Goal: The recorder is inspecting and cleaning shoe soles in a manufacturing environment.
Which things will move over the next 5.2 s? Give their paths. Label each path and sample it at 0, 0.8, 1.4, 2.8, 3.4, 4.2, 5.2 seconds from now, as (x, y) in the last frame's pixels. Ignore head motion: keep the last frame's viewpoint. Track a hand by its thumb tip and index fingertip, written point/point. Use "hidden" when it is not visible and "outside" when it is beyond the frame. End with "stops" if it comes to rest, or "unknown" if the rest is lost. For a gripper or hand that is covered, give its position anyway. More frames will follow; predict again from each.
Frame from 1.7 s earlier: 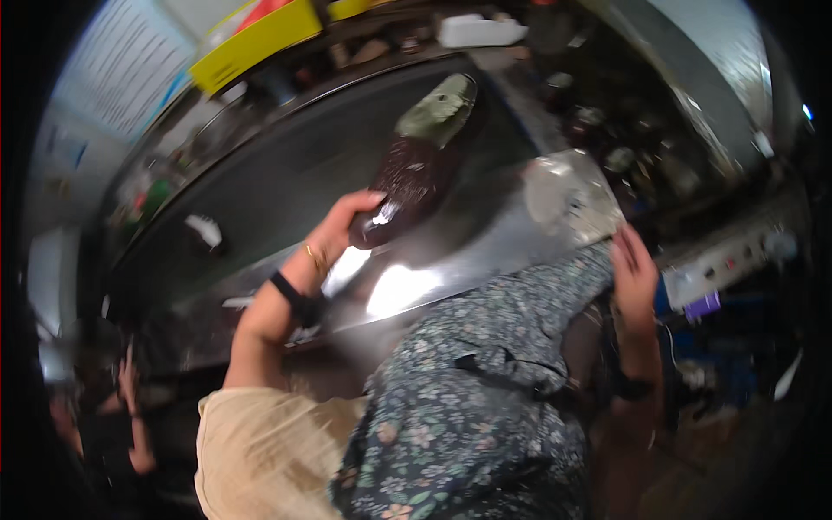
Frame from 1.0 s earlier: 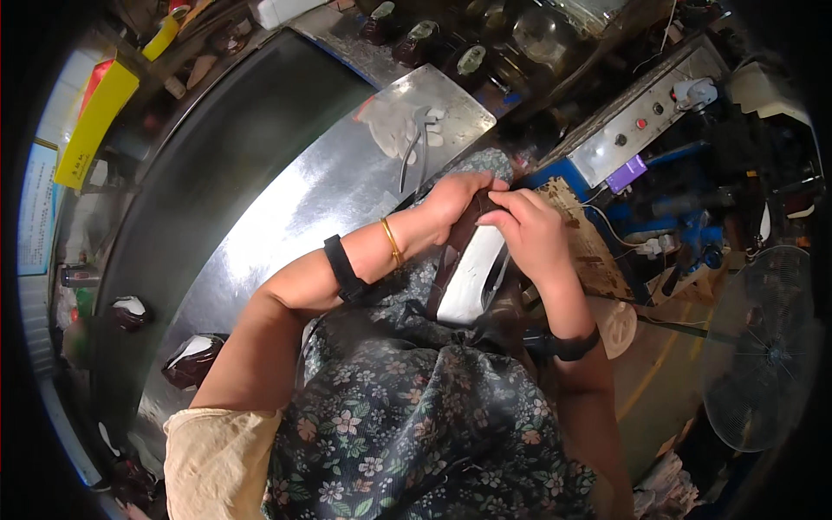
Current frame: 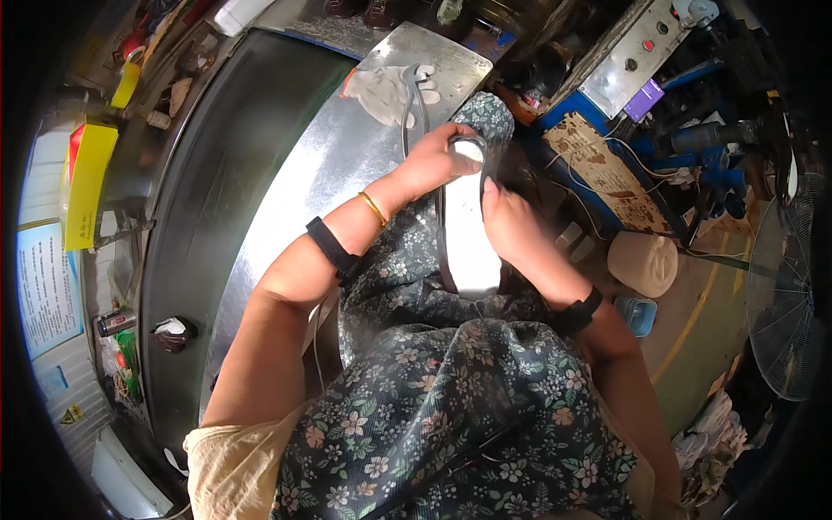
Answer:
brown leather loafer on a last: (468, 218) (441, 206) (467, 199) (341, 171) (341, 171) (341, 171) (345, 156)
brown leather loafer on a last: (769, 181) (769, 181) (769, 181) (784, 166) (511, 234) (484, 18) outside
left hand: (475, 166)/(474, 136) (446, 125)/(426, 153) (449, 96)/(439, 140) (407, 246)/(412, 223) (501, 154)/(497, 155) (387, 25)/outside (332, 134)/(327, 122)
right hand: (483, 187)/(486, 196) (455, 177)/(475, 171) (518, 101)/(495, 126) (753, 158)/(776, 160) (589, 216)/(551, 185) (474, 54)/(505, 32) (423, 189)/(422, 145)

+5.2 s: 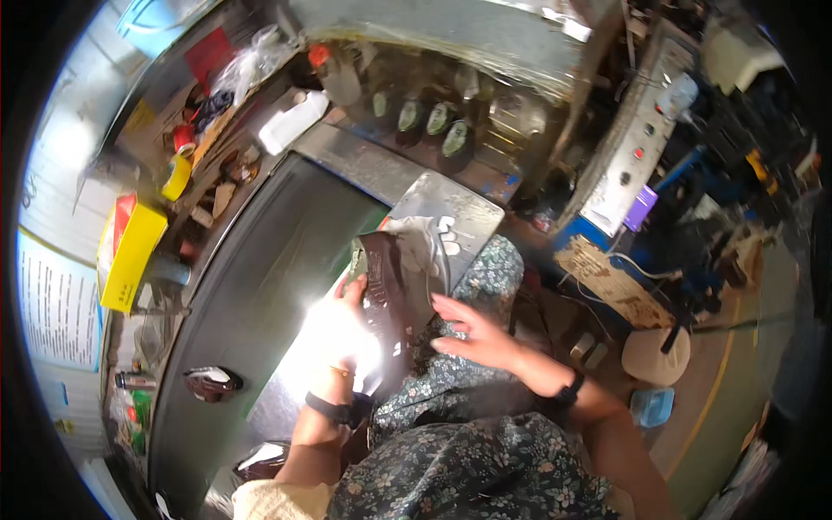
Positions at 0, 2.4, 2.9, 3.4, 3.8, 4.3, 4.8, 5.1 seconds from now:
brown leather loafer on a last: (382, 305) hidden (761, 233) stops
brown leather loafer on a last: (212, 383) (222, 365) (326, 302) (508, 357) (501, 358) (484, 355) (486, 347) (480, 339)
left hand: (369, 281)/(364, 267) (226, 351)/(236, 354) (321, 365)/(326, 349) (504, 266)/(521, 284) (526, 313)/(514, 273) (480, 300)/(473, 278) (484, 291)/(477, 272) (438, 281)/(451, 287)
right hand: (446, 337)/(445, 298) (686, 232)/(692, 198) (448, 268)/(449, 229) (533, 304)/(535, 289) (535, 304)/(540, 273) (504, 308)/(486, 319) (491, 319)/(505, 320) (489, 323)/(488, 305)

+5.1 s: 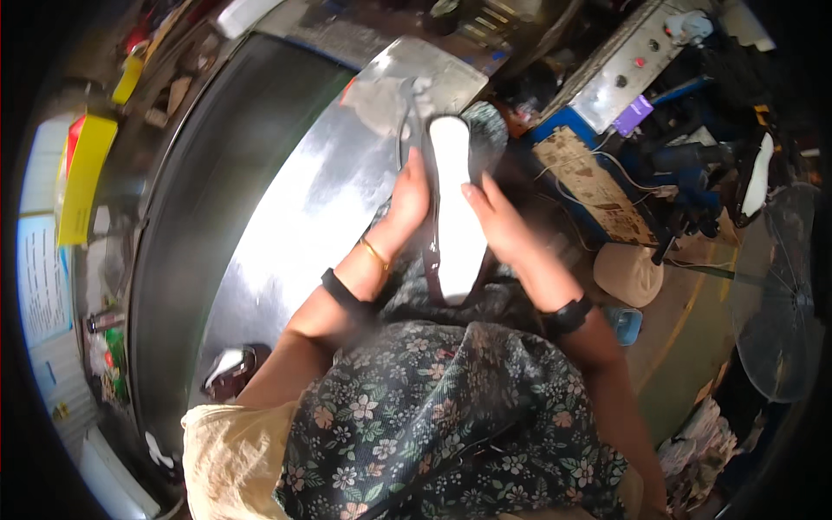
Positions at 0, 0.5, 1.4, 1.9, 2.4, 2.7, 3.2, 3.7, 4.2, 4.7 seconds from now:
brown leather loafer on a last: (455, 212) (430, 207) (483, 278) (461, 276) (485, 280) (490, 282) (484, 278) (485, 284) (495, 281) (369, 184)
metal pliers: (410, 114) (410, 114) (410, 114) (414, 101) (555, 146) (575, 296) (554, 272) (549, 311) (570, 278) (521, 118)
left hand: (410, 140)/(425, 152) (420, 184)/(394, 159) (494, 276)/(495, 254) (495, 271)/(497, 256) (494, 274)/(491, 254) (517, 283)/(512, 256) (495, 274)/(508, 244) (530, 276)/(513, 267) (500, 293)/(518, 269) (382, 189)/(375, 154)
right hand: (468, 191)/(466, 174) (437, 180)/(445, 159) (524, 253)/(526, 251) (397, 149)/(407, 135) (529, 180)/(529, 192) (562, 314)/(557, 312) (544, 299)/(540, 295) (536, 331)/(546, 322) (547, 298)/(544, 297) (507, 155)/(508, 144)

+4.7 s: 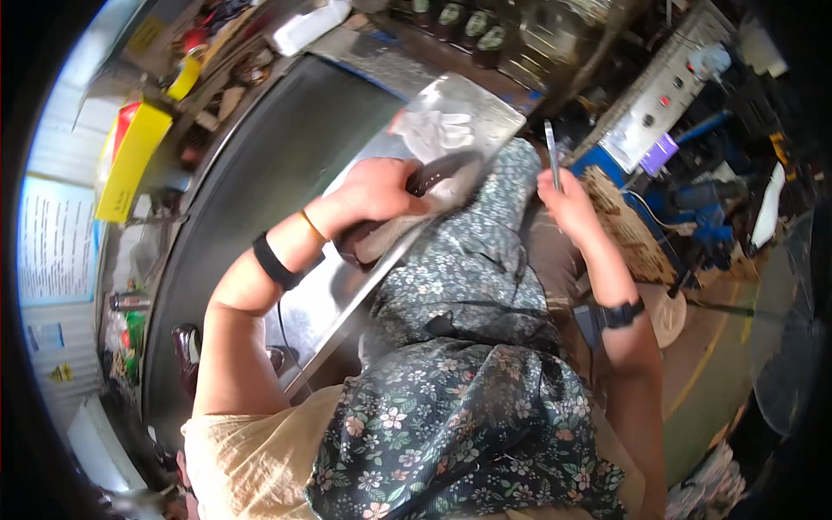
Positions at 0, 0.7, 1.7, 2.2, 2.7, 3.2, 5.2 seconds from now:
brown leather loafer on a last: (766, 208) (772, 203) (540, 221) (542, 190) (527, 77) stops
brown leather loafer on a last: (413, 208) (382, 201) (382, 201) (382, 193) (409, 326) (645, 208) hidden
brown leather loafer on a last: hidden hidden hidden (244, 365) (244, 365) hidden (272, 365)
metal pliers: (553, 156) (450, 133) stops
left hand: (425, 213)/(420, 181) (415, 271)/(429, 251) (516, 173)/(549, 172) (388, 236)/(348, 196) (361, 305)/(384, 312) (504, 260)/(521, 243) (238, 368)/(241, 376)
right hand: (539, 190)/(541, 180) (737, 183)/(745, 176) (612, 309)/(618, 221) (590, 217)/(576, 187) (449, 292)/(417, 269) (646, 296)/(668, 245) unknown

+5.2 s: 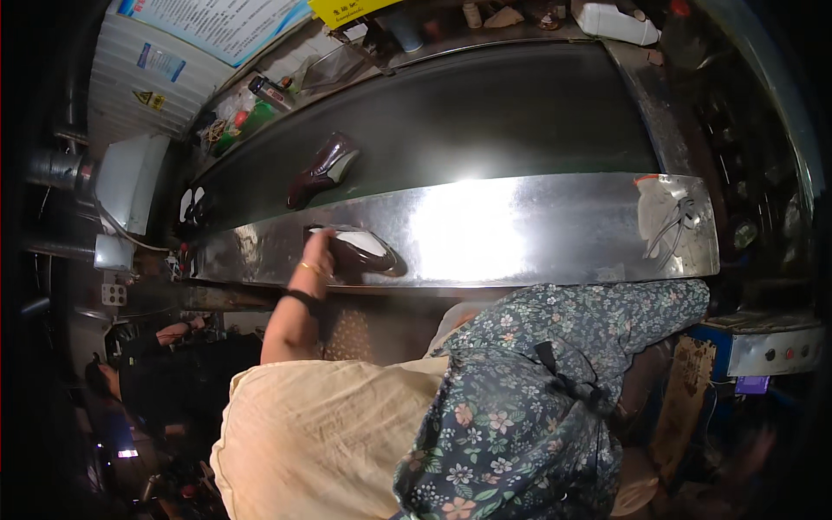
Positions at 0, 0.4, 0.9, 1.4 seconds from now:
brown leather loafer on a last: (360, 251) (419, 238) (666, 425) (673, 481)
left hand: (329, 228)/(324, 235) (415, 243)/(388, 211) (567, 380)/(605, 297) (696, 368)/(689, 381)

